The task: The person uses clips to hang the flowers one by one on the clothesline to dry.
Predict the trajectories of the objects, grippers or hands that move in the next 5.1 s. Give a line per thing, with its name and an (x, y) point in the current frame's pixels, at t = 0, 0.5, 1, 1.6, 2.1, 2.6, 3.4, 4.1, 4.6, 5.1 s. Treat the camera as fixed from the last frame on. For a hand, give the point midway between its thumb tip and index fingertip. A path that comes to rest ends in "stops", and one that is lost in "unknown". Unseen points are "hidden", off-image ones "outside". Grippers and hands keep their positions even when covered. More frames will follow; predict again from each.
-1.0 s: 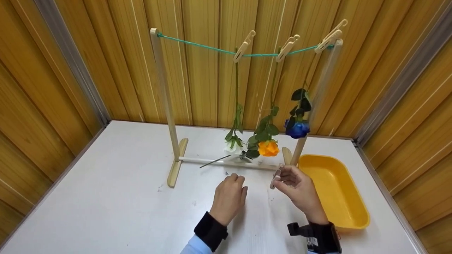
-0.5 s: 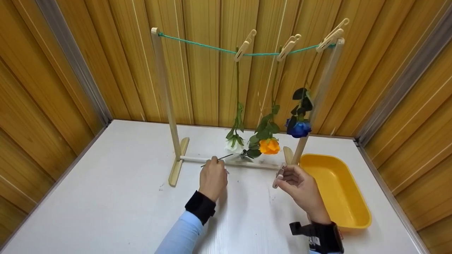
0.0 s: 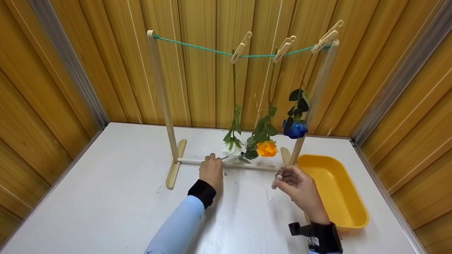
red rose with leafy stem: (239, 155) (237, 153) (214, 153) (201, 146) (199, 140) (207, 144) (250, 172) (249, 194) (249, 202) (249, 202)
beige clothespin: (278, 176) (279, 177) (279, 177) (279, 177) (278, 177) (280, 177) (306, 170) (299, 172) stops
left hand: (220, 166) (217, 165) (200, 168) (185, 168) (187, 172) (194, 173) (215, 184) (218, 192) (224, 196) (232, 198)
right hand: (281, 179) (282, 179) (281, 178) (281, 179) (281, 179) (283, 178) (307, 173) (300, 175) stops

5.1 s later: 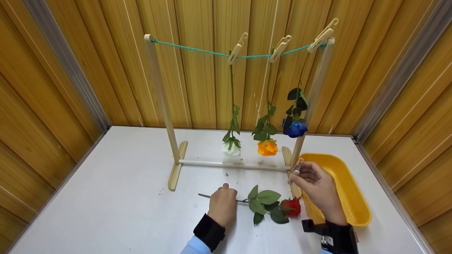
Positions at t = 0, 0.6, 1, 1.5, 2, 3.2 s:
red rose with leafy stem: (251, 202) (247, 193) (240, 189) (219, 178) (210, 167) (195, 135)
beige clothespin: (296, 171) (295, 171) (294, 171) (284, 173) (267, 153) (240, 80)
left hand: (234, 199) (231, 196) (227, 187) (215, 163) (210, 148) (198, 115)
right hand: (297, 174) (296, 174) (296, 174) (286, 173) (269, 157) (244, 86)

